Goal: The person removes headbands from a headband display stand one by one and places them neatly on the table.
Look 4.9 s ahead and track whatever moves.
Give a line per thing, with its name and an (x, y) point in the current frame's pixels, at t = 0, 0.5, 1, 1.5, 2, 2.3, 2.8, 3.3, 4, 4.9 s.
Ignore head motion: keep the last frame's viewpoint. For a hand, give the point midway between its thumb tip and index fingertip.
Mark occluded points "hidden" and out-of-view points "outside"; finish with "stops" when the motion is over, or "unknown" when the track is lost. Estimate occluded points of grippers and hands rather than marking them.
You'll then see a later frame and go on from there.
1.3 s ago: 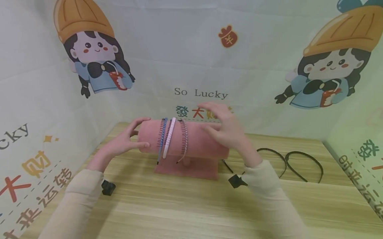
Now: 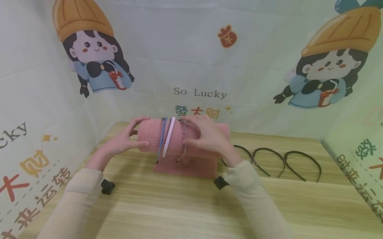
beaded metal headband: (184, 133) (184, 133) (184, 132) (184, 132) (183, 132) (183, 131) (185, 130) (188, 128) (200, 120) (215, 107)
right hand: (178, 129) (177, 134) (176, 134) (178, 135) (178, 132) (179, 131) (180, 130) (184, 126) (193, 119) (214, 113)

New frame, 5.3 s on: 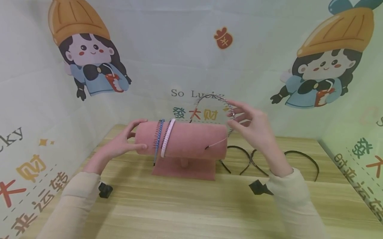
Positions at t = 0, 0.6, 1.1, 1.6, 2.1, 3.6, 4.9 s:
beaded metal headband: (217, 102) (232, 96) (244, 103) (247, 123) (244, 140) (240, 170) (239, 176)
right hand: (221, 112) (239, 109) (255, 117) (257, 132) (252, 145) (242, 169) (240, 176)

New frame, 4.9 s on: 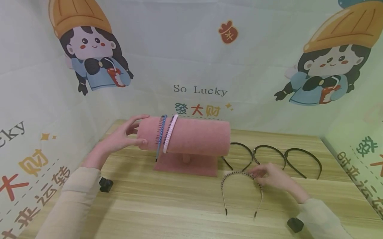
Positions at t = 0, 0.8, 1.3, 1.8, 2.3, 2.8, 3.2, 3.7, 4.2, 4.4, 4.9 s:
right hand: (242, 173) (242, 171) (241, 170) (241, 171) (242, 171) (241, 169) (243, 160) (243, 144) (242, 122) (237, 118) (220, 113)

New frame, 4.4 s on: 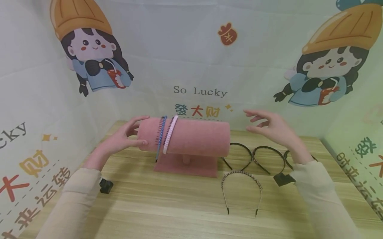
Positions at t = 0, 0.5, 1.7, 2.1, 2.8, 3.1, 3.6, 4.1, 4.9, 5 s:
white toothed headband: (170, 131) (170, 131) (170, 131) (170, 131) (171, 131) (171, 132) (178, 131) stops
right hand: (236, 119) (220, 114) (176, 112) (171, 117) (167, 124) (166, 127) (169, 126) stops

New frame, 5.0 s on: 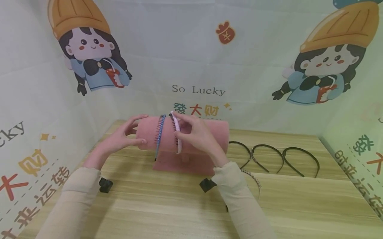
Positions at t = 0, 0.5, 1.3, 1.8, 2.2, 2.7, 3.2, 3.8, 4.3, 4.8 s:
white toothed headband: (178, 127) (177, 127) (180, 124) (186, 121) (184, 118) (189, 117) (201, 111) (203, 111) (209, 100) (210, 98)
right hand: (170, 123) (170, 123) (173, 121) (179, 119) (177, 116) (182, 115) (195, 113) (196, 114) (208, 111) (214, 109)

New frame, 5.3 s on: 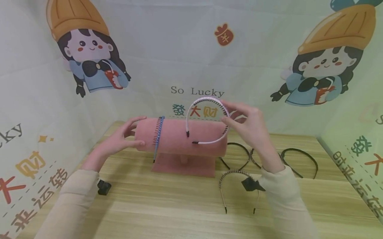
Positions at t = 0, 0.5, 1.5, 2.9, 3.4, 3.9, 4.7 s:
white toothed headband: (210, 100) (214, 106) (236, 127) (269, 154) (275, 160) (281, 167) (280, 176)
right hand: (215, 111) (220, 115) (240, 130) (263, 151) (269, 156) (273, 163) (273, 173)

